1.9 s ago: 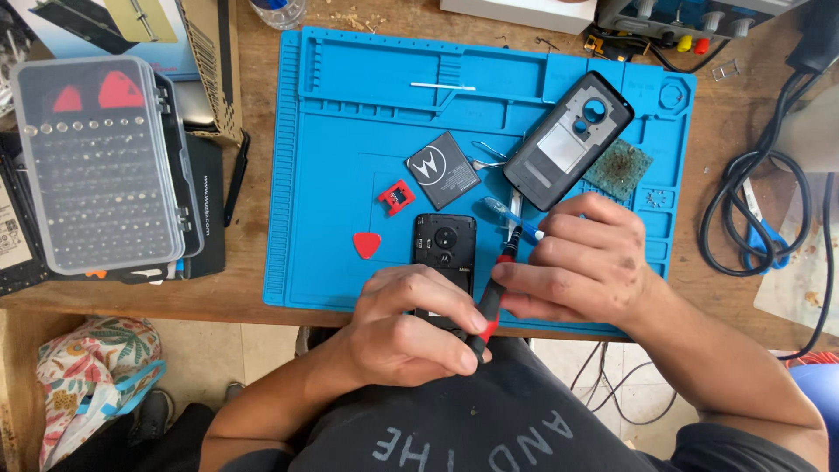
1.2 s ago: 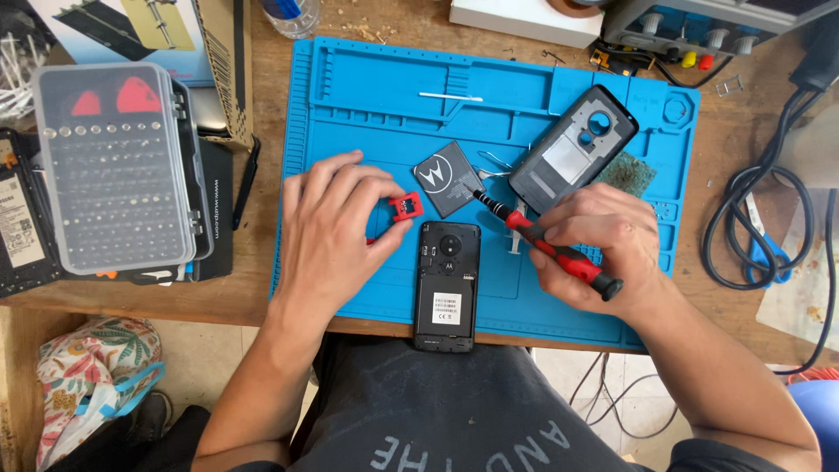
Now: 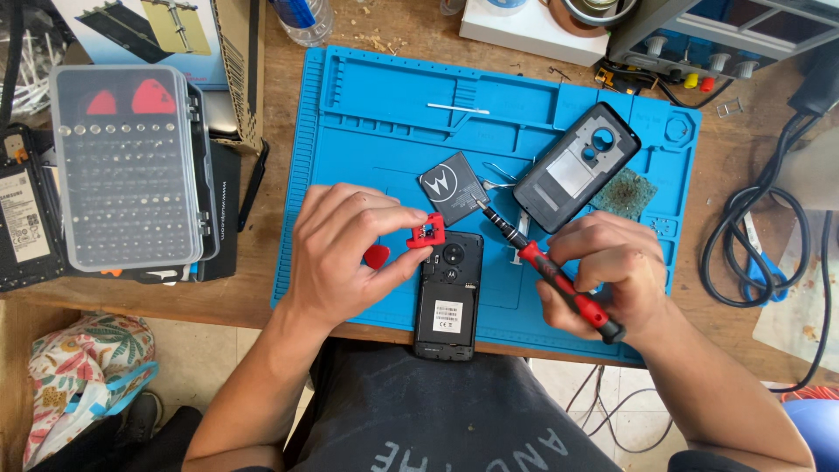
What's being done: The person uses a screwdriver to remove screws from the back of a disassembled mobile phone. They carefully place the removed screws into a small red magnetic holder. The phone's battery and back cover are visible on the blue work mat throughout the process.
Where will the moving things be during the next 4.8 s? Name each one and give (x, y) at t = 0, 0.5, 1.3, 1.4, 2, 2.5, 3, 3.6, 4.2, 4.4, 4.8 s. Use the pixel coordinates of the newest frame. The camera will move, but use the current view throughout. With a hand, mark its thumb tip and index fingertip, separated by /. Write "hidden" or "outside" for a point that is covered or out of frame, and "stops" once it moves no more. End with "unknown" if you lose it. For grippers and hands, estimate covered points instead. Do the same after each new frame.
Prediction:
red and black screwdriver: (552, 273) (547, 274) (537, 289) (533, 289) (536, 284) (539, 283) (537, 285) (524, 287) (524, 282) stops
small red magnetic holder: (426, 232) (428, 233) (430, 236) (430, 236) (430, 237) (406, 208) (394, 201) stops
left hand: (436, 243)/(419, 220) (437, 244)/(422, 224) (437, 244)/(422, 225) (438, 244)/(423, 225) (438, 245)/(424, 223) (403, 211)/(403, 197) (430, 236)/(412, 209) (441, 246)/(434, 239) (418, 226)/(414, 234) (421, 226)/(414, 230) (423, 229)/(410, 237)
right hand: (541, 284)/(579, 279) (535, 290)/(575, 285) (535, 308)/(529, 288) (532, 309)/(525, 290) (532, 302)/(526, 288) (536, 303)/(530, 285) (538, 306)/(527, 289) (522, 308)/(511, 292) (521, 301)/(511, 286) stops

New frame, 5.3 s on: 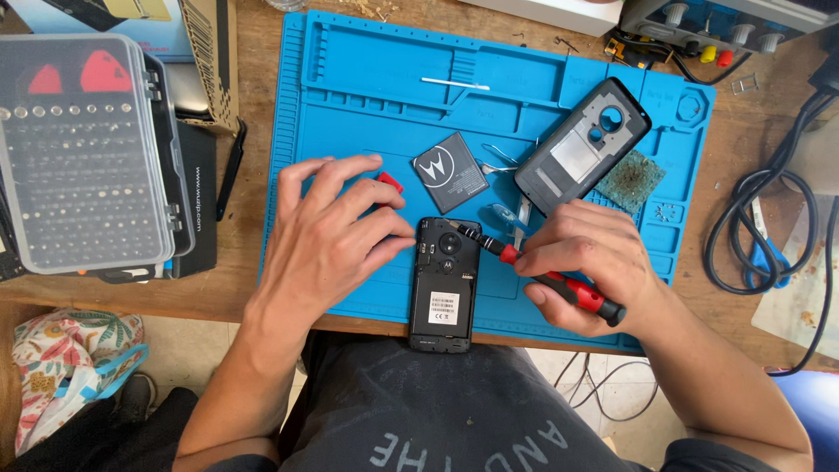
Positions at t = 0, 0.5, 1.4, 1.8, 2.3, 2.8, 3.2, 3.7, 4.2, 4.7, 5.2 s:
red and black screwdriver: (535, 267) (534, 265) (536, 266) (557, 273) (566, 299) (567, 301) (567, 303) (567, 305) (572, 314) (582, 295) (591, 297)
left hand: (414, 220)/(400, 233) (415, 236)/(387, 235) (390, 217)/(363, 221) (404, 257)/(396, 248) (428, 254)/(437, 268) (432, 259)/(440, 268) (433, 259)/(441, 270) (434, 261)/(442, 269) (448, 269)/(444, 270) (439, 275)/(443, 252) (459, 278)/(451, 269)
right hand: (527, 290)/(521, 268) (529, 286)/(522, 266) (533, 286)/(525, 266) (565, 293)/(560, 270) (577, 327)/(568, 301) (575, 327)/(566, 304) (576, 329)/(567, 307) (575, 330)/(564, 308) (577, 336)/(567, 316) (592, 320)/(586, 295) (604, 322)/(595, 295)

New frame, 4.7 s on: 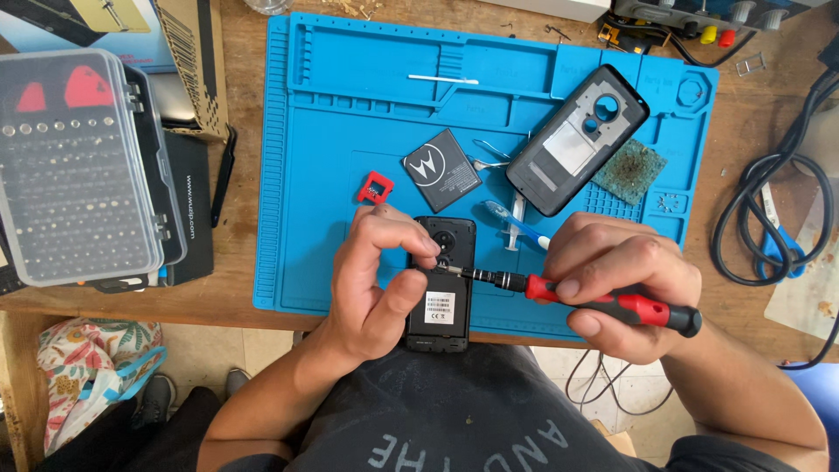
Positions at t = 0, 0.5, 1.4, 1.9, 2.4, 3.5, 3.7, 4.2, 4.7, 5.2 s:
red and black screwdriver: (566, 294) (575, 296) (581, 284) (580, 284) (580, 285) (593, 274) (608, 244) (638, 221) (585, 211) (563, 198)
tiny screw: hidden hidden (449, 277) (446, 277) (449, 282) (456, 272) (489, 240) (518, 186) (477, 223) (483, 219)
left hand: (418, 277)/(426, 253) (441, 279)/(434, 271) (464, 293)/(440, 255) (446, 277)/(432, 272) (449, 286)/(436, 277) (431, 287)/(385, 295) (426, 273)/(385, 291) (426, 255)/(418, 245) (340, 201)/(338, 196) (389, 220)/(384, 218)
right hand: (577, 319)/(571, 293) (588, 321)/(579, 293) (598, 307)/(593, 277) (597, 308)/(592, 278) (596, 307)/(589, 280) (609, 292)/(601, 262) (627, 262)/(614, 232) (668, 240)/(652, 214) (594, 226)/(694, 149) (576, 214)/(662, 157)

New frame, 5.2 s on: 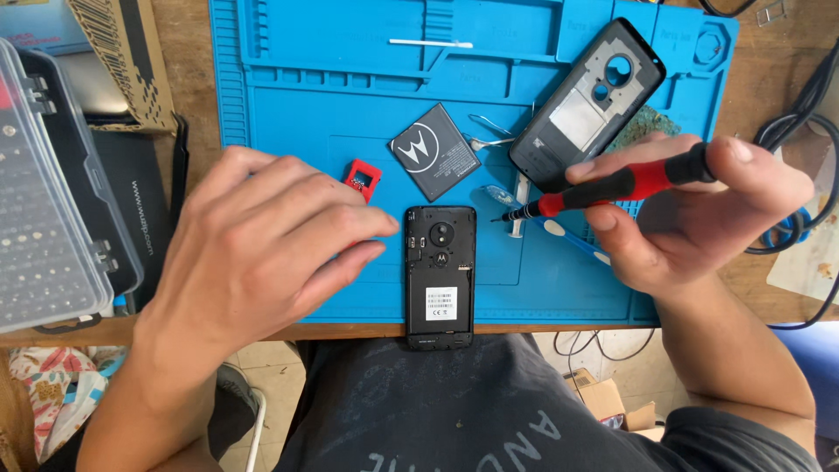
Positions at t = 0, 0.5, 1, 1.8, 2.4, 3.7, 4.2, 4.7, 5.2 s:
red and black screwdriver: (587, 194) (583, 203) (567, 188) (502, 183) (496, 192) (462, 218) (470, 216) (486, 217) (500, 205)
tiny screw: (493, 220) (485, 219) (476, 216) hidden hidden hidden hidden hidden hidden
left hand: (383, 227)/(377, 226) (404, 231)/(425, 242) (387, 223)/(406, 242) (405, 247)/(400, 214) (414, 279)/(399, 209) (410, 253)/(391, 226) (407, 236)/(396, 229) (409, 238)/(396, 236) (411, 237)/(395, 246)
right hand: (598, 209)/(721, 151) (601, 217)/(714, 161) (588, 201)/(687, 156) (521, 203)/(590, 138) (509, 211)/(575, 153) (479, 231)/(526, 185) (490, 230)/(549, 176) (508, 232)/(588, 178) (526, 219)/(613, 160)

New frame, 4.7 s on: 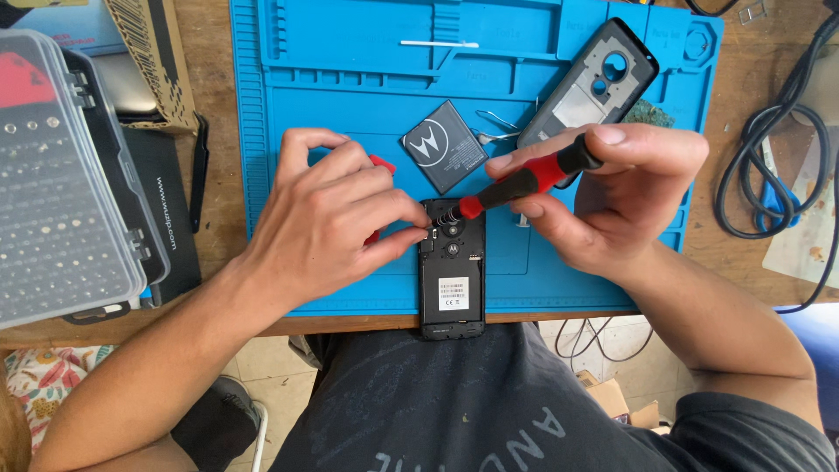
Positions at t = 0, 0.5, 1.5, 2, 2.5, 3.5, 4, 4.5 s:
red and black screwdriver: (506, 190) (519, 179) (539, 141) (556, 170) (557, 186) (553, 199) (543, 213) (535, 228)
left hand: (425, 224)/(413, 220) (428, 221)/(414, 228) (437, 243)/(432, 241) (444, 247)/(432, 236) (442, 243)/(426, 237) (439, 235)/(420, 238) (436, 233)/(421, 238) (433, 228)/(420, 239)
right hand: (526, 206)/(604, 145) (543, 192)/(625, 129) (567, 143)/(630, 66) (586, 176)/(688, 111) (582, 202)/(692, 129) (570, 218)/(688, 156) (555, 230)/(669, 176) (540, 251)/(663, 197)

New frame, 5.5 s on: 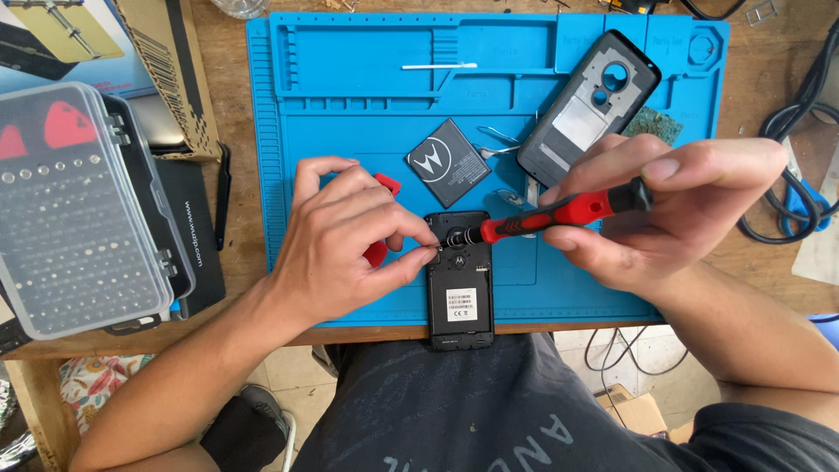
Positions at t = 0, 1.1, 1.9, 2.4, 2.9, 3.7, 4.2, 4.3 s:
red and black screwdriver: (528, 220) (525, 243) (511, 246) (516, 223) (497, 213) (473, 227) stops
left hand: (435, 240)/(424, 247) (431, 236)/(418, 249) (429, 238)/(419, 249) (436, 242)/(423, 228) (398, 213)/(407, 218) (401, 224)/(408, 219) (412, 237)/(405, 231) (421, 251)/(404, 231)
right hand: (544, 228)/(666, 176) (527, 271)/(648, 227) (533, 269)/(610, 240) (538, 244)/(618, 191) (523, 234)/(564, 190) (497, 246)/(523, 210) stops

